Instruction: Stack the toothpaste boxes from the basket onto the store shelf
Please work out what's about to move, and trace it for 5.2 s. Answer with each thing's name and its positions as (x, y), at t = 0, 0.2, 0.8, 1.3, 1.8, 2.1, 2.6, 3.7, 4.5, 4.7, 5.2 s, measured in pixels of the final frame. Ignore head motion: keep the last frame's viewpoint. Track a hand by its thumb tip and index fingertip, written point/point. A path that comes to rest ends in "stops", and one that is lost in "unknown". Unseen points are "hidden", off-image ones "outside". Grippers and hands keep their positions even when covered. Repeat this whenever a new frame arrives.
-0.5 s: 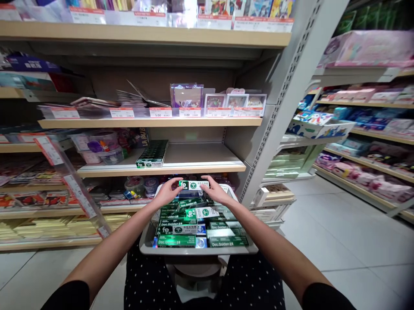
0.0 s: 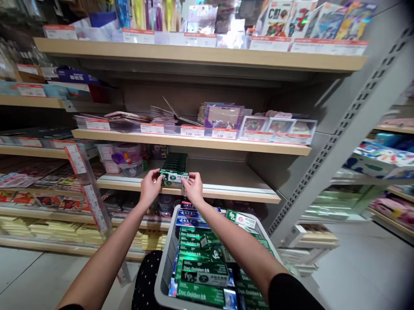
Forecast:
green and white toothpaste box: hidden hidden hidden (220, 236) (217, 234) (216, 237) (215, 234) (170, 176) (170, 174) stops
left hand: (163, 176)/(161, 170) (160, 172)/(159, 169) (161, 171)/(160, 169) (179, 210)/(180, 205) (209, 238)/(206, 230) (202, 234)/(198, 229) (203, 231)/(196, 231) (159, 176)/(157, 170) (160, 171)/(160, 169) (160, 171)/(157, 165) (179, 208)/(179, 204)
right hand: (183, 178)/(189, 176) (180, 175)/(184, 172) (181, 174)/(184, 171) (217, 193)/(216, 190) (231, 237)/(224, 230) (226, 235)/(223, 226) (227, 233)/(227, 222) (183, 178)/(184, 176) (183, 173)/(184, 172) (183, 173)/(185, 171) (216, 213)/(212, 207)

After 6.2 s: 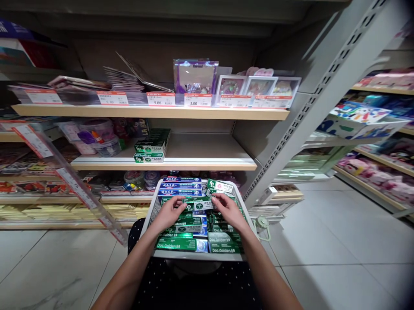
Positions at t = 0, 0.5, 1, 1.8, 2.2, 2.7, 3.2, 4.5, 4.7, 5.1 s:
green and white toothpaste box: (198, 205) (192, 204) (168, 175) (148, 151) stops
green and white toothpaste box: (183, 226) (183, 226) (183, 226) (183, 226) (183, 226) (183, 226) (183, 224) (179, 217) stops
left hand: (187, 204)/(186, 199) (179, 197)/(178, 197) (155, 175)/(151, 171) (137, 149)/(135, 147) (138, 148)/(137, 146) (138, 167)/(134, 157) (165, 231)/(169, 219) (161, 217)/(161, 213) stops
right hand: (213, 200)/(211, 197) (205, 204)/(205, 197) (180, 174)/(185, 171) (159, 150)/(162, 148) (160, 149)/(163, 147) (170, 172)/(170, 165) (194, 231)/(189, 213) (191, 214)/(193, 209) stops

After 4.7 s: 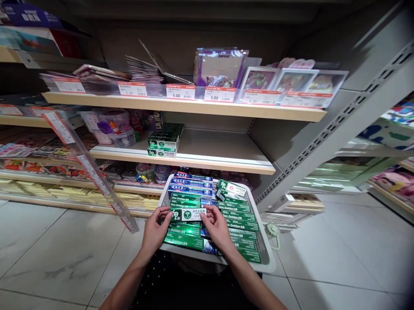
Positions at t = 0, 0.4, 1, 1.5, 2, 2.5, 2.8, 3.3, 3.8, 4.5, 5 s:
green and white toothpaste box: (188, 214) (187, 215) (164, 158) (161, 147) (163, 144) stops
green toothpaste box with pink emblem: (233, 189) (233, 189) (233, 189) (233, 189) (233, 189) (233, 189) (233, 189) (234, 190) (214, 203) (207, 202) (202, 202)
left hand: (172, 213)/(171, 209) (171, 212)/(170, 208) (149, 158)/(146, 153) (150, 144)/(149, 140) (151, 141)/(151, 138) (166, 152)/(169, 149) (216, 182)/(220, 177) (224, 187)/(227, 181) (198, 202)/(198, 193) (191, 201)/(190, 194) (188, 199)/(187, 193)
right hand: (202, 213)/(203, 208) (201, 213)/(203, 208) (175, 160)/(180, 154) (172, 147)/(176, 144) (174, 143)/(176, 141) (212, 169)/(209, 166) (243, 189)/(239, 182) (245, 196)/(241, 187) (229, 199)/(224, 204) (221, 209)/(222, 200) (215, 212)/(217, 205)

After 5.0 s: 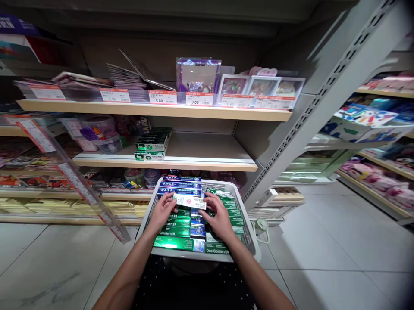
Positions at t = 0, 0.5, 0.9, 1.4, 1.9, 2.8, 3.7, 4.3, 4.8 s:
green toothpaste box with pink emblem: (190, 201) (186, 171) (184, 157) stops
green and white toothpaste box: hidden hidden (176, 200) (176, 200) (176, 200) (176, 200) (173, 201) (151, 154) (148, 151)
left hand: (176, 199)/(176, 194) (176, 171)/(172, 166) (175, 157)/(172, 153) (176, 155)/(174, 150) (172, 166)/(171, 155) (160, 206)/(162, 196) (156, 203)/(156, 194) (137, 155)/(134, 150) (137, 149)/(134, 145)
right hand: (203, 210)/(204, 203) (199, 171)/(203, 167) (194, 159)/(196, 154) (196, 156)/(194, 152) (197, 164)/(197, 155) (189, 207)/(191, 196) (185, 202)/(189, 198) (162, 156)/(166, 153) (161, 151)/(162, 148)

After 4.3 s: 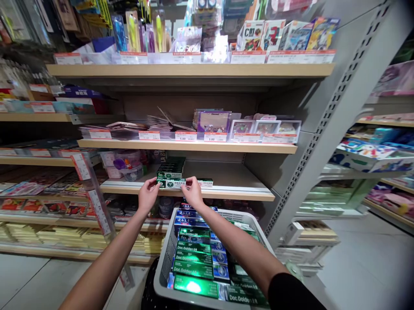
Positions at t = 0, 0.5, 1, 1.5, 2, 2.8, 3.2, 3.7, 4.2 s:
left hand: (160, 183)/(157, 178) (159, 178)/(156, 174) (160, 174)/(157, 173) (161, 173)/(158, 170) (164, 211)/(164, 206) (184, 239)/(181, 229) (178, 237)/(178, 227) (180, 237)/(176, 229) (177, 232)/(173, 225)
right hand: (182, 185)/(186, 182) (180, 180)/(181, 177) (179, 176)/(181, 174) (179, 176)/(181, 173) (203, 205)/(205, 199) (208, 238)/(209, 232) (208, 234)/(210, 233) (208, 233)/(211, 233) (203, 230)/(206, 225)

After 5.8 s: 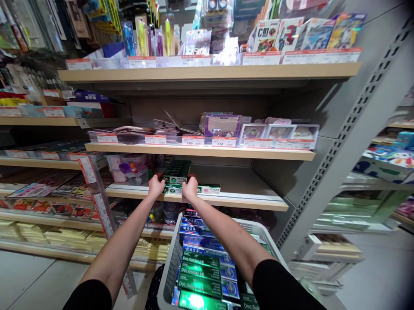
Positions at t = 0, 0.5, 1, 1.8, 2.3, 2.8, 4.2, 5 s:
green and white toothpaste box: (201, 260) (201, 260) (201, 258) (206, 248) (205, 248) (204, 247) (173, 183) (175, 182)
green and white toothpaste box: (201, 302) (201, 302) (202, 294) (213, 298) stops
left hand: (165, 179)/(163, 175) (170, 208)/(170, 198) (187, 309)/(197, 253) (193, 251)/(193, 238) (190, 244)/(187, 242) (190, 243)/(188, 241) (164, 181)/(161, 179) (165, 182)/(162, 176)
right hand: (185, 182)/(186, 179) (194, 217)/(192, 208) outside/(203, 254) (219, 250)/(217, 242) (220, 249)/(223, 243) (219, 249)/(222, 245) (183, 185)/(186, 181) (186, 182)/(192, 176)

